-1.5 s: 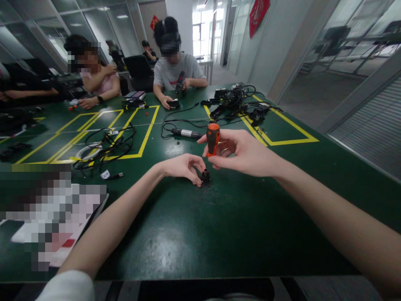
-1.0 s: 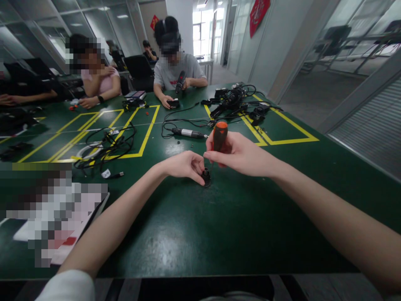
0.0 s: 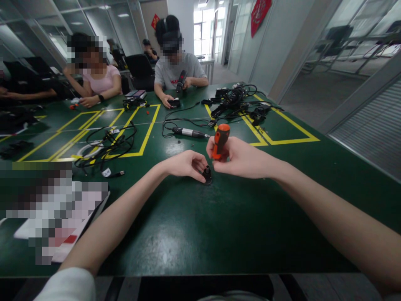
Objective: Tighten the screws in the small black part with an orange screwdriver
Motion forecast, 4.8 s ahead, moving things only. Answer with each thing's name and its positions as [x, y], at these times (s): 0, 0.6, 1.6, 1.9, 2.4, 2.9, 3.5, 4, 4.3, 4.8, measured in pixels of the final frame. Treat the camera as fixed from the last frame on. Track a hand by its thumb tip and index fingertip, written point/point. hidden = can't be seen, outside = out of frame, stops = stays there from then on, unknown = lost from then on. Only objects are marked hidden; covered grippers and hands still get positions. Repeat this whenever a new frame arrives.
left hand: [205, 184]/[208, 172] [204, 183]/[207, 173] [204, 183]/[202, 173] [203, 184]/[210, 172] [203, 183]/[206, 174] [203, 184]/[207, 172] [202, 183]/[210, 169] [204, 183]/[206, 172] [204, 182]/[204, 174] [204, 171]/[211, 168]

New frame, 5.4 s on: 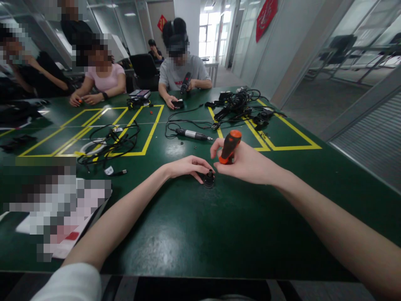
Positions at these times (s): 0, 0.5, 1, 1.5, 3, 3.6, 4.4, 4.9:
left hand: [212, 174]/[213, 174] [212, 174]/[213, 174] [213, 174]/[213, 174] [212, 174]/[207, 175] [206, 186]/[204, 174] [205, 185]/[204, 175] [212, 175]/[215, 172] [212, 175]/[212, 174]
right hand: [217, 168]/[214, 161] [215, 166]/[214, 161] [214, 165]/[214, 159] [217, 168]/[213, 161] [216, 169]/[216, 162] [217, 170]/[216, 163] [214, 166]/[215, 161] [210, 164]/[214, 162]

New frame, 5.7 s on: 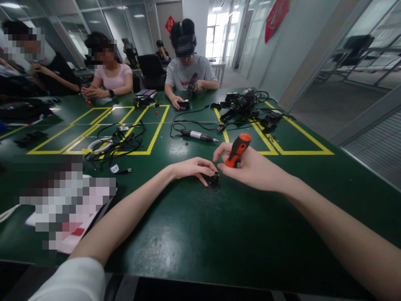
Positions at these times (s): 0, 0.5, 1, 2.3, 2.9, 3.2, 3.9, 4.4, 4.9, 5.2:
left hand: [217, 177]/[217, 176] [217, 177]/[216, 176] [217, 174]/[216, 176] [213, 175]/[215, 176] [213, 171]/[215, 175] [213, 178]/[215, 176] [209, 188]/[213, 174] [210, 189]/[212, 176] [211, 189]/[215, 176] [213, 191]/[211, 177]

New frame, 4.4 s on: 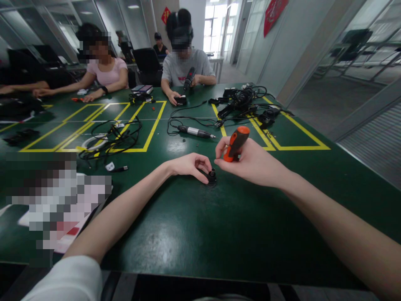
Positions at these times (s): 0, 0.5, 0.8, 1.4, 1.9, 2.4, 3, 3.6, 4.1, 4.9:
orange and black screwdriver: [236, 145] [238, 147] [235, 145] [237, 145] [239, 147] [242, 147] [253, 147] [246, 148] [238, 144] [239, 151]
left hand: [207, 186]/[210, 172] [208, 186]/[212, 172] [211, 188]/[208, 173] [211, 189]/[212, 176] [209, 187]/[216, 172] [207, 189]/[214, 174] [210, 190]/[215, 176] [209, 189]/[213, 177] [209, 189]/[213, 176] [213, 179]/[215, 176]
right hand: [217, 164]/[219, 161] [216, 164]/[220, 161] [220, 164]/[220, 160] [220, 166]/[220, 159] [218, 163]/[220, 162] [213, 160]/[221, 155] [223, 143]/[242, 153] [221, 143]/[238, 153] [220, 148]/[232, 134] [237, 132]/[236, 148]

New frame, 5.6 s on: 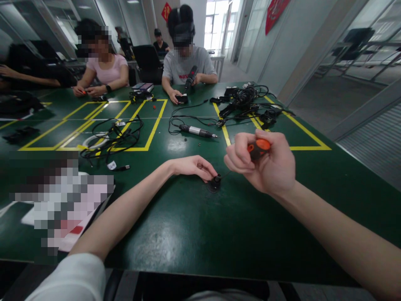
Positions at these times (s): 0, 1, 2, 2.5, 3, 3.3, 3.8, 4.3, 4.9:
left hand: [213, 183]/[218, 180] [211, 196]/[223, 185] [212, 194]/[218, 181] [213, 192]/[220, 180] [210, 191]/[219, 180] [212, 193]/[219, 180] stops
right hand: [260, 118]/[249, 156] [251, 118]/[245, 158] [256, 122]/[256, 160] [247, 125]/[249, 154] [248, 129]/[250, 152] [253, 128]/[249, 145] [256, 129]/[251, 146] [258, 127]/[254, 151] [262, 134]/[258, 154]

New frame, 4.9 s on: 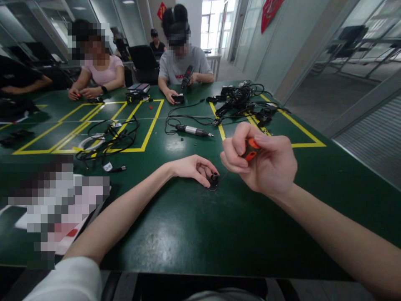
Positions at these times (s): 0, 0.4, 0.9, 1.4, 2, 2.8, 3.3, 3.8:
left hand: [211, 190]/[218, 178] [208, 187]/[218, 176] [217, 175]/[217, 176] [218, 173]/[218, 177] [217, 176]/[219, 178] [217, 176]/[219, 178] [216, 175]/[218, 177] [215, 179]/[215, 178]
right hand: [252, 131]/[250, 152] [244, 132]/[244, 153] [245, 130]/[244, 149] [247, 128]/[243, 146] [247, 133]/[245, 151] [246, 116]/[246, 153] [240, 126]/[244, 155] [242, 133]/[241, 154]

